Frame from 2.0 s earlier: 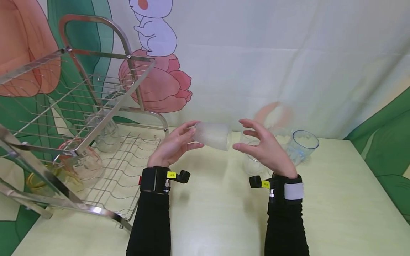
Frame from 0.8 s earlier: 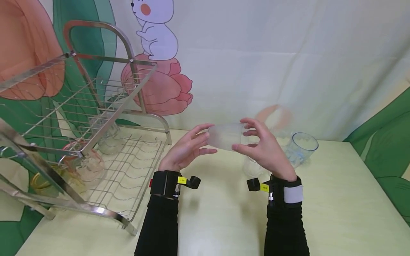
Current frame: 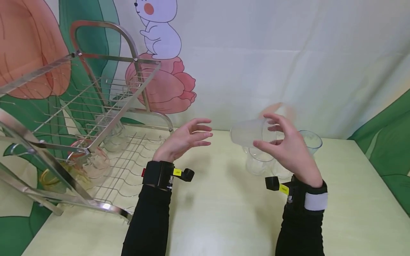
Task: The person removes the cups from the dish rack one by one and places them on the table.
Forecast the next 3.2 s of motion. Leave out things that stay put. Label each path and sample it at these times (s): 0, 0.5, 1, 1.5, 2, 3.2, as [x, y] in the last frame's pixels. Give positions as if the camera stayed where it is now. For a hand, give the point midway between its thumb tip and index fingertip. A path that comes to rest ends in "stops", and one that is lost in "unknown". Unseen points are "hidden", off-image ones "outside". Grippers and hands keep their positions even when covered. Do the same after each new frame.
frosted white cup: [249, 134] [279, 135] [302, 143] [314, 145] [313, 145] [327, 152]
left hand: [206, 129] [200, 128] [193, 131] [183, 128] [173, 125] [144, 114]
right hand: [248, 129] [272, 130] [290, 134] [299, 134] [297, 133] [311, 138]

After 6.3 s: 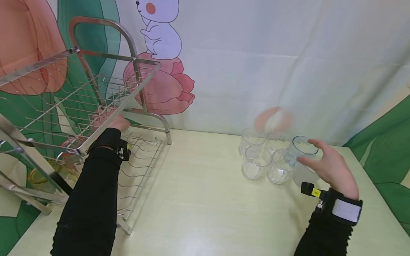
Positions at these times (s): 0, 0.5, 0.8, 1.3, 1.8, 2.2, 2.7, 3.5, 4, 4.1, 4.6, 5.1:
clear faceted glass: hidden hidden [135, 131] [159, 128] [195, 135] [204, 136] [214, 139] [227, 139] [234, 139] [234, 139] [239, 143] [247, 152]
right hand: [286, 145] [278, 141] [268, 142] [255, 140] [238, 142] [232, 142] [231, 142] [231, 136] [234, 135] [233, 134] [237, 139] [240, 147]

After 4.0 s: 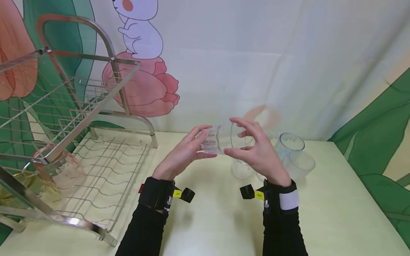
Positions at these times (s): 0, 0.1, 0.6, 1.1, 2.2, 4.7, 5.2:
clear faceted glass: [220, 139] [220, 139] [227, 142] [234, 152] [237, 175] [246, 186] [247, 184]
pink tinted glass: [60, 166] [60, 166] [60, 166] [60, 166] [60, 166] hidden [54, 148]
left hand: [207, 130] [206, 130] [211, 134] [200, 134] [162, 136] unknown
right hand: [220, 134] [219, 134] [223, 139] [227, 146] [227, 167] [230, 174] [229, 169]

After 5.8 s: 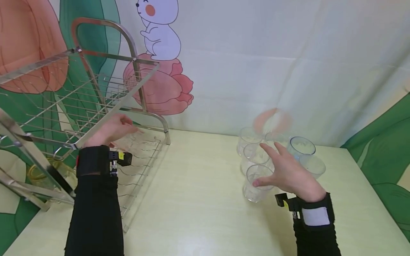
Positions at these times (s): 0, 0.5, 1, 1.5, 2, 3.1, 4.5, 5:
pink tinted glass: [129, 139] [157, 132] [168, 137] [182, 142] [195, 146] [210, 142] [223, 146] [238, 150]
left hand: [140, 127] [160, 121] [169, 125] [182, 132] [193, 136] [204, 133] [209, 141] [212, 146]
right hand: [246, 159] [243, 158] [243, 154] [241, 146] [227, 143] [211, 141] [220, 144] [230, 148]

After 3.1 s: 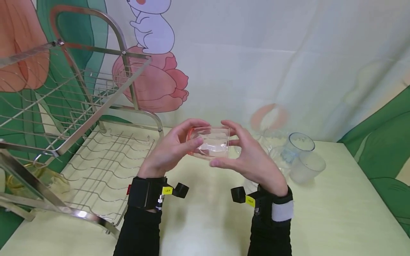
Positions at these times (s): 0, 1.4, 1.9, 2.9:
pink tinted glass: [209, 142] [223, 147] [238, 150] [285, 151]
left hand: [202, 132] [207, 140] [210, 146] [187, 141]
right hand: [210, 140] [219, 143] [230, 147] [272, 144]

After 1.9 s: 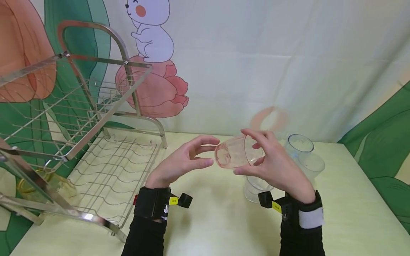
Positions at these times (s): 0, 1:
pink tinted glass: [237, 152] [283, 152]
left hand: [210, 149] [187, 144]
right hand: [229, 149] [270, 146]

